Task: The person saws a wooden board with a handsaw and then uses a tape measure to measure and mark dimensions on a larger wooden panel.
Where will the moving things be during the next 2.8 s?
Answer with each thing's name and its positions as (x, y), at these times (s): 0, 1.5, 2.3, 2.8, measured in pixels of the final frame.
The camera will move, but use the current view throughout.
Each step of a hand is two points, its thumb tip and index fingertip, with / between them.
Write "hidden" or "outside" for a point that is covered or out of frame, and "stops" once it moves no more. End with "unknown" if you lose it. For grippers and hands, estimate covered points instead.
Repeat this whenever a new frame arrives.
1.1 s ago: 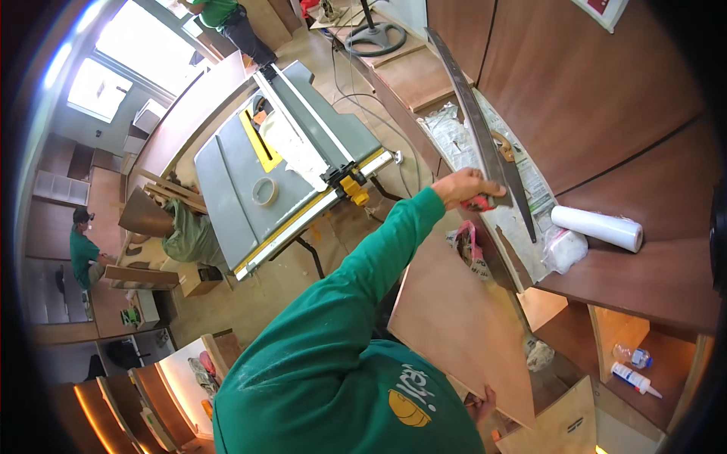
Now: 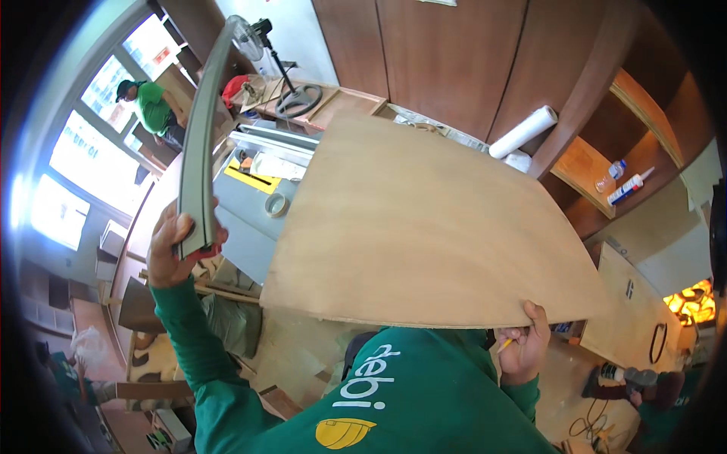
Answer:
large plywood panel: (426, 227) (296, 205) (306, 206) (306, 206)
long grey metal rail: (201, 119) (165, 293) (216, 264) (339, 208)
red tape measure: (208, 250) (249, 378) (290, 351) hidden
yellow pencil: (505, 344) (361, 246) (408, 254) (372, 198)
left hand: (182, 215)/(212, 199) (244, 351)/(250, 350) (306, 344)/(307, 344) (361, 359)/(352, 355)
right hand: (533, 298)/(535, 305) (339, 231)/(338, 235) (376, 230)/(374, 232) (342, 175)/(343, 181)

